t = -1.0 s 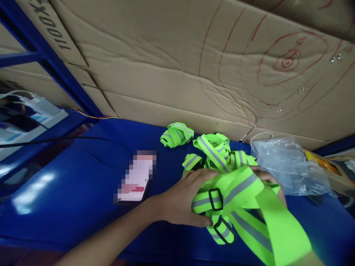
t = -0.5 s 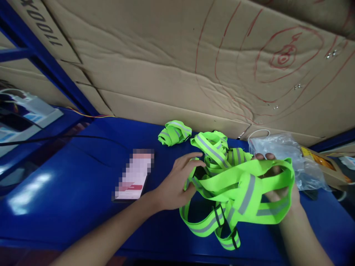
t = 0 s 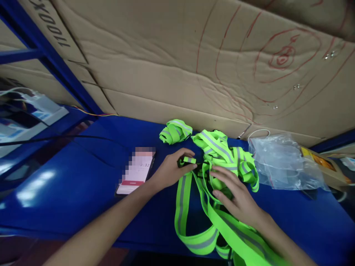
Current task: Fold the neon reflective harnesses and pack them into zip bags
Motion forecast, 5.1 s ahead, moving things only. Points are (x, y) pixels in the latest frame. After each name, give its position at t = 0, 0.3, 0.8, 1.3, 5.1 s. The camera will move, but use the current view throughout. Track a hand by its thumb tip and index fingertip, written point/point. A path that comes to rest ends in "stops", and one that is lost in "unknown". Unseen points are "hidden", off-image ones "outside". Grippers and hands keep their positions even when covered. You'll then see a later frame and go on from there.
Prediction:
neon green reflective harness with black buckle: (214, 214) (211, 210) (213, 201) (218, 208) (210, 191)
left hand: (196, 165)/(195, 157) (192, 152)/(189, 152) (197, 161)/(197, 154) (205, 198)/(217, 172) (97, 108)/(99, 95)
right hand: (216, 192)/(208, 177) (221, 202)/(215, 193) (236, 189)/(242, 165) (224, 179)/(221, 173) (261, 243)/(242, 229)

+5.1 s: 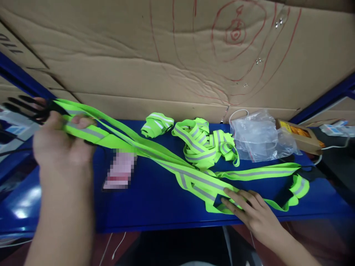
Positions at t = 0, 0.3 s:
left hand: (56, 110)/(55, 96) (99, 120)/(81, 109)
right hand: (240, 208)/(224, 201) (228, 222)/(220, 202)

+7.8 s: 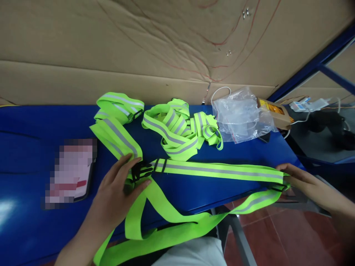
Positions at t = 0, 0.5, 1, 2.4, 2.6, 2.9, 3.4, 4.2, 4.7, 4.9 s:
neon green reflective harness with black buckle: (177, 192) (181, 191) (181, 195) (171, 188) (171, 194) (163, 183) (160, 179) (161, 182) (162, 183) (155, 189)
left hand: (148, 179)/(140, 158) (147, 178)/(140, 158) (146, 177)/(139, 158) (46, 176)/(37, 159) (135, 152)/(130, 130) (148, 143)/(162, 129) (147, 149)/(162, 134) (152, 154)/(166, 137) (167, 175)/(161, 142) (156, 171)/(160, 167)
right hand: (281, 178)/(277, 169) (299, 162)/(299, 157) (296, 155)/(281, 154) unknown

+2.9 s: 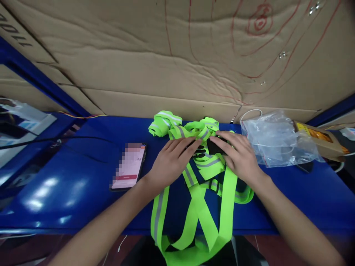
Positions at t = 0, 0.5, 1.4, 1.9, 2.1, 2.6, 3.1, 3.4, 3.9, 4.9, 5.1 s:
neon green reflective harness with black buckle: (199, 191) (194, 186) (196, 189) (198, 190) (197, 192) (201, 191) (202, 192) (201, 193) (182, 179) (185, 189) (187, 190)
left hand: (188, 153)/(201, 143) (185, 158)/(199, 147) (190, 162)/(203, 150) (202, 183)/(199, 154) (199, 178)/(200, 175) (203, 173)/(207, 176) (208, 173)/(210, 161) (211, 180)/(212, 159) (184, 150)/(181, 145) (193, 165)/(187, 154) (200, 172)/(199, 160)
right hand: (224, 150)/(211, 141) (218, 156)/(204, 148) (214, 161)/(202, 153) (219, 168)/(203, 158) (214, 191)/(211, 143) (219, 183)/(209, 177) (207, 170)/(202, 167) (212, 172)/(203, 162) (206, 190)/(205, 190) (221, 189)/(223, 162) (201, 178)/(203, 135)

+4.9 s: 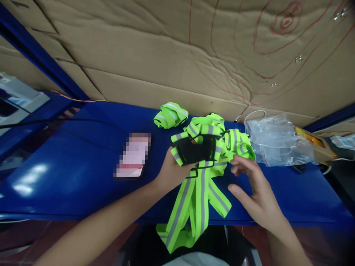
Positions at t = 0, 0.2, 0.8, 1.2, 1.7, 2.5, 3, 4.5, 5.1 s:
neon green reflective harness with black buckle: (197, 181) (201, 182) (208, 185) (212, 179) (206, 175) (210, 180) (211, 172) (202, 176) (200, 186)
left hand: (206, 158)/(199, 148) (212, 165)/(210, 154) (220, 175)/(219, 153) (222, 218)/(247, 197) (228, 179)/(223, 186) (227, 193)/(238, 204) (205, 167)/(211, 146) (217, 171)/(217, 169) (211, 189)/(212, 197)
right hand: (229, 183)/(233, 158) (216, 170)/(220, 130) (217, 160)/(216, 143) (225, 150)/(232, 130) (217, 149)/(223, 131) (217, 154)/(221, 144) (226, 159)/(221, 148) (211, 151)/(209, 143) (213, 155)/(213, 145)

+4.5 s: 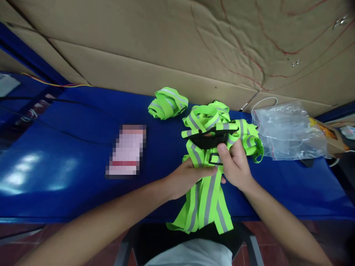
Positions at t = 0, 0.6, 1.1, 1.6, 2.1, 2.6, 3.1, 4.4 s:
neon green reflective harness with black buckle: (206, 176) (205, 189) (212, 177) (210, 185) (196, 185) (210, 192) (241, 206) (216, 193)
left hand: (224, 171)/(222, 166) (219, 197)/(219, 203) (227, 195)/(233, 188) (222, 198)/(226, 216) (213, 149)/(214, 188) (236, 182)/(251, 189) (265, 227)/(272, 212) (236, 171)/(246, 167)
right hand: (217, 147)/(214, 137) (220, 152)/(219, 140) (227, 149)/(232, 146) (236, 167)/(237, 152) (236, 182)/(220, 143) (236, 163)/(236, 164) (271, 155)/(264, 152) (243, 131)/(245, 114)

